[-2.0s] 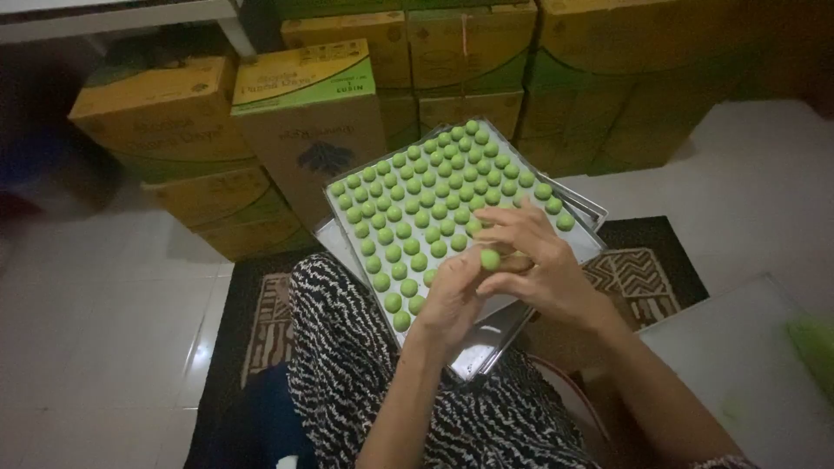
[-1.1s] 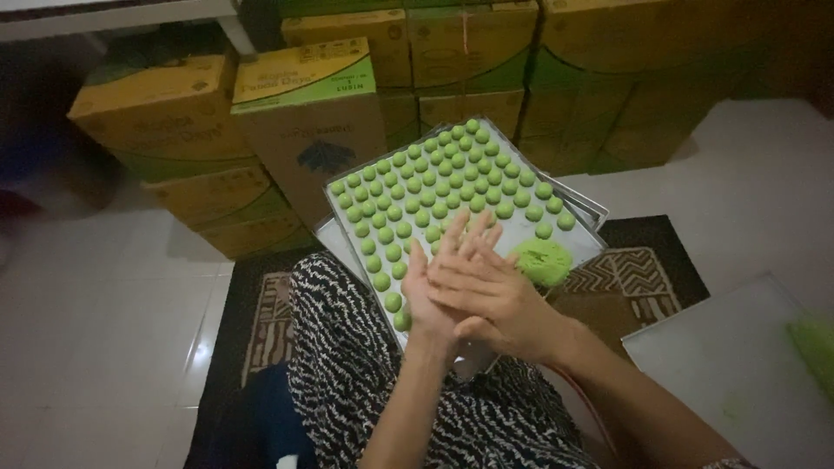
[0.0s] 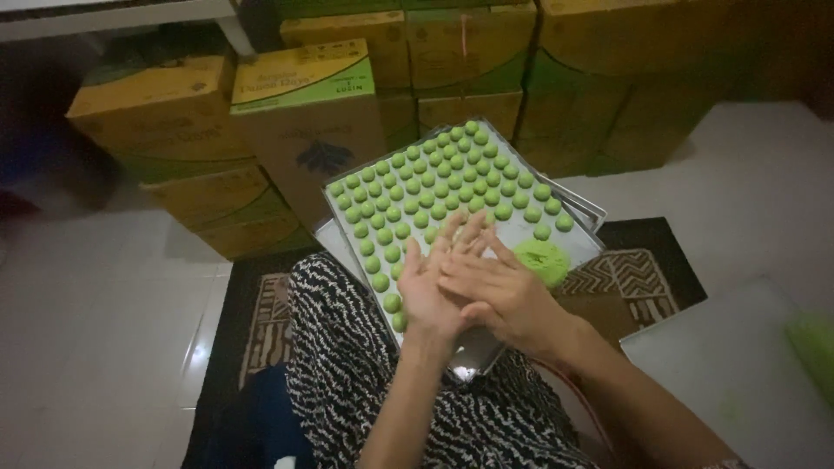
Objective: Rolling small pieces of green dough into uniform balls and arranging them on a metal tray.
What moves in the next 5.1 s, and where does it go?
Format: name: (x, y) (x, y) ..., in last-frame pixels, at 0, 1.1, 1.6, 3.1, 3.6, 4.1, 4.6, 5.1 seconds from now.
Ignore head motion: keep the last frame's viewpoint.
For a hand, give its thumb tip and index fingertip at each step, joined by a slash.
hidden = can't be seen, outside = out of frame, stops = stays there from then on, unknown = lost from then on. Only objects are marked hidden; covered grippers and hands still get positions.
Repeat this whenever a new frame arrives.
green dough ball: hidden (460, 286) (474, 277) hidden hidden hidden (454, 276) (478, 258)
left hand: (403, 237)/(456, 212) (411, 238)/(464, 213) (438, 240)/(473, 222) (406, 239)/(454, 213) (398, 241)/(449, 209) (394, 237)/(442, 206) (410, 234)/(465, 210) (467, 247)/(499, 243)
right hand: (457, 320)/(441, 282) (461, 302)/(450, 280) (473, 283)/(468, 265) (449, 353)/(429, 302) (450, 339)/(432, 283) (463, 367)/(433, 317) (450, 294)/(439, 259) (461, 274)/(471, 243)

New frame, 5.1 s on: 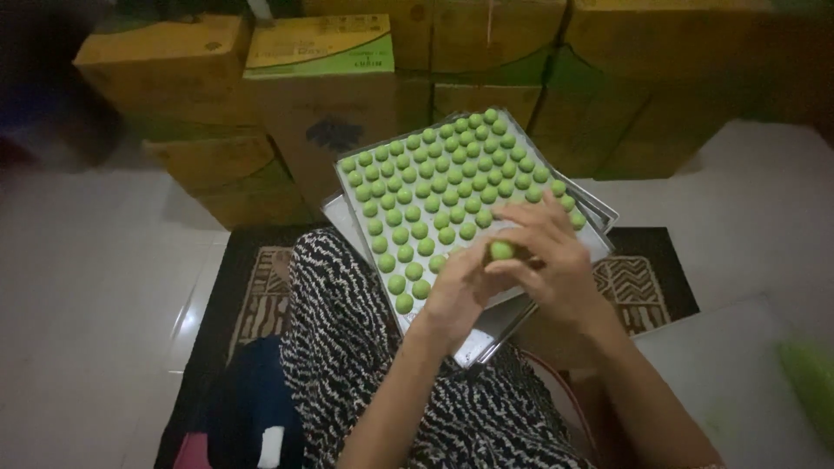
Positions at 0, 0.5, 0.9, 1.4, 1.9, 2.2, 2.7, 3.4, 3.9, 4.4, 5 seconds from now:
green dough ball: (502, 250) (502, 248) (478, 243) (470, 245) (471, 248) (471, 240) stops
lump of green dough: (560, 257) (560, 257) (560, 257) (560, 257) (560, 257) (544, 254) (523, 250) (544, 236) (531, 255) (565, 227) (520, 252)
left hand: (488, 238)/(520, 237) (356, 217)/(381, 198) (359, 220)/(379, 203) (369, 221)/(388, 204) (376, 220)/(394, 204) (377, 219)/(396, 202) (383, 222)/(403, 205) (404, 226)/(423, 211) (413, 227)/(433, 212) stops
right hand: (479, 265)/(492, 234) (498, 264)/(497, 239) (482, 251)/(474, 229) (480, 256)/(474, 235) (474, 257)/(469, 243) (495, 245)/(482, 230) (506, 279)/(509, 242) (554, 221)/(557, 192) (520, 252)/(516, 230) (591, 208)/(594, 194) (516, 242)/(517, 225)

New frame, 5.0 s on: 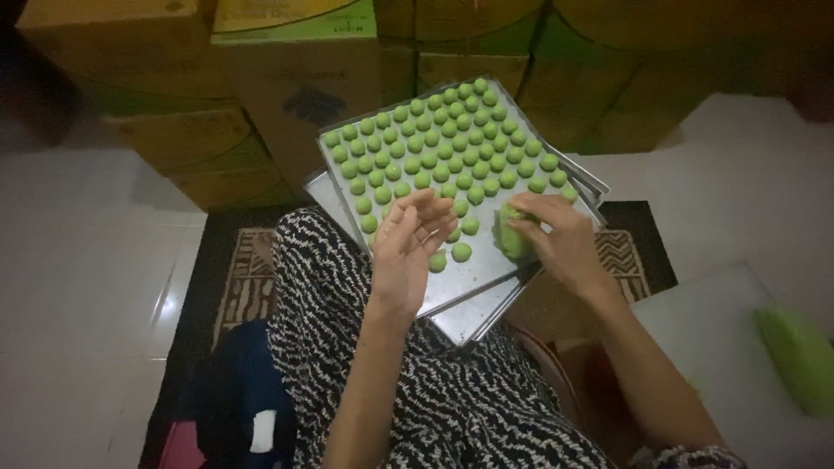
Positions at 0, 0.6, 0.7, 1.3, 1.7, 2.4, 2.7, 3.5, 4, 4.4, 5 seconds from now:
green dough ball: hidden hidden hidden hidden hidden hidden hidden (593, 156) (511, 173) (474, 188) (476, 190)
lump of green dough: (515, 232) (568, 194) (567, 198) (575, 198) (579, 188) (573, 146) (568, 153) (553, 172) stops
left hand: (408, 206)/(428, 192) (354, 206)/(352, 181) (340, 209)/(335, 185) (347, 205)/(333, 167) (336, 197)/(335, 144) (324, 179)/(325, 144) (327, 179)/(325, 147) (448, 183)/(469, 161) (496, 168)/(509, 150) (467, 188)/(476, 167) (439, 180)/(477, 164)
right hand: (510, 221)/(510, 204) (595, 174)/(598, 164) (594, 178)/(594, 171) (606, 181)/(602, 177) (606, 176)/(598, 168) (580, 159)/(569, 144) (570, 172)/(564, 154) (582, 162)/(595, 140) (516, 183)/(509, 159) (472, 202)/(466, 169) (472, 202)/(469, 170)

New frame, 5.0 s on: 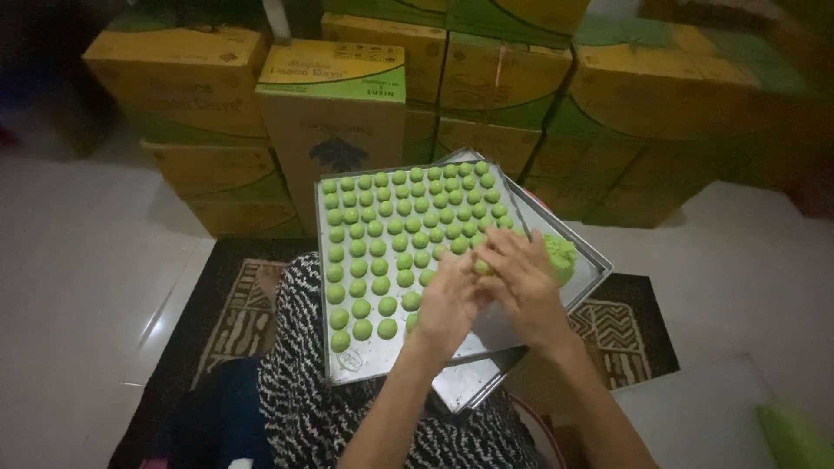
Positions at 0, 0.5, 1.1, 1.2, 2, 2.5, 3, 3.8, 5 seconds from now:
green dough ball: (482, 266) hidden hidden hidden (445, 298) (470, 288) (495, 280) (497, 287) hidden
left hand: (447, 251)/(485, 240) (420, 243)/(480, 226) (435, 254)/(494, 238) (413, 248)/(479, 230) (402, 237)/(462, 218) (421, 247)/(481, 228) (487, 273)/(495, 258) (491, 277)/(502, 263) (429, 255)/(477, 235)
right hand: (477, 278)/(477, 247) (481, 318)/(452, 275) (463, 341)/(436, 292) (466, 327)/(450, 279) (484, 350)/(440, 302) (470, 306)/(461, 265) (485, 295)/(488, 258) (569, 236)/(568, 232) (475, 367)/(430, 317)

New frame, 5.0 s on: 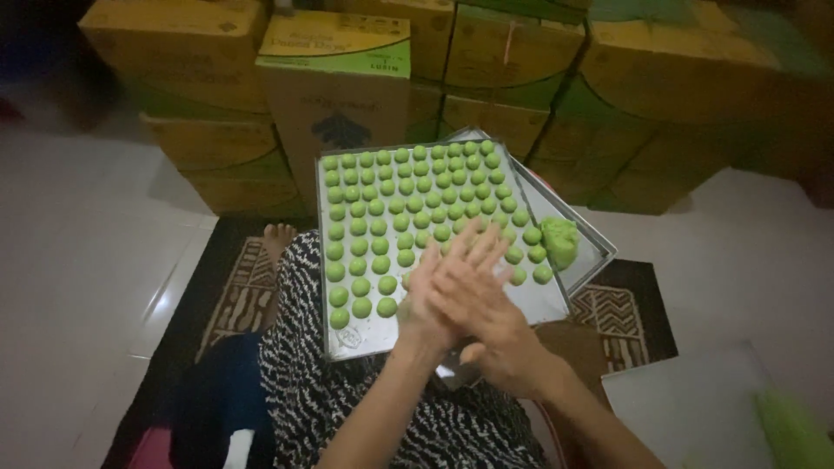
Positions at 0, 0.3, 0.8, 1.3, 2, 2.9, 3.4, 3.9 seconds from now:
green dough ball: hidden hidden hidden (442, 288) (473, 269) (441, 267) stops
left hand: (429, 238)/(478, 218) (399, 231)/(447, 205) (401, 236)/(457, 213) (401, 237)/(454, 216) (447, 249)/(482, 247) (355, 232)/(376, 218) (375, 236)/(394, 222) (391, 237)/(413, 224)
right hand: (471, 352)/(428, 300) (468, 360)/(426, 309) (454, 322)/(439, 273) (475, 324)/(433, 286) (457, 284)/(463, 251) (446, 277)/(439, 257) (510, 239)/(505, 229) (571, 241)/(561, 223)

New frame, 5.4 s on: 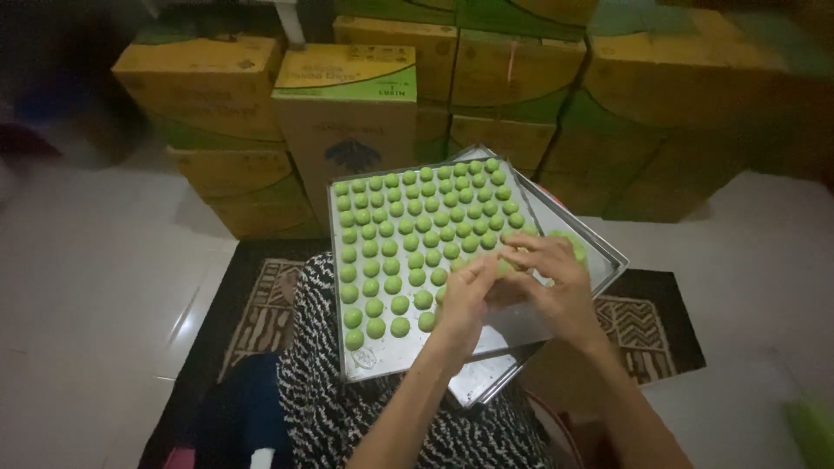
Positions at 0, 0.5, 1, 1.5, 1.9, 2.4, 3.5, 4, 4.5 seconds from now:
green dough ball: (504, 267) (493, 271) hidden hidden hidden (444, 304) (464, 290) (492, 281) (495, 285)
left hand: (497, 261)/(506, 256) (480, 253)/(507, 257) (414, 243)/(483, 220) (420, 245)/(476, 228) (424, 248)/(483, 229) (386, 240)/(442, 214) (419, 249)/(475, 229) (473, 265)/(503, 268) (478, 268)/(515, 283)
right hand: (503, 274)/(503, 251) (495, 276)/(488, 254) (475, 321)/(450, 275) (471, 353)/(433, 310) (461, 352)/(429, 299) (465, 354)/(443, 305) (471, 313)/(455, 277) (476, 301)/(481, 264) (476, 301)/(482, 267)

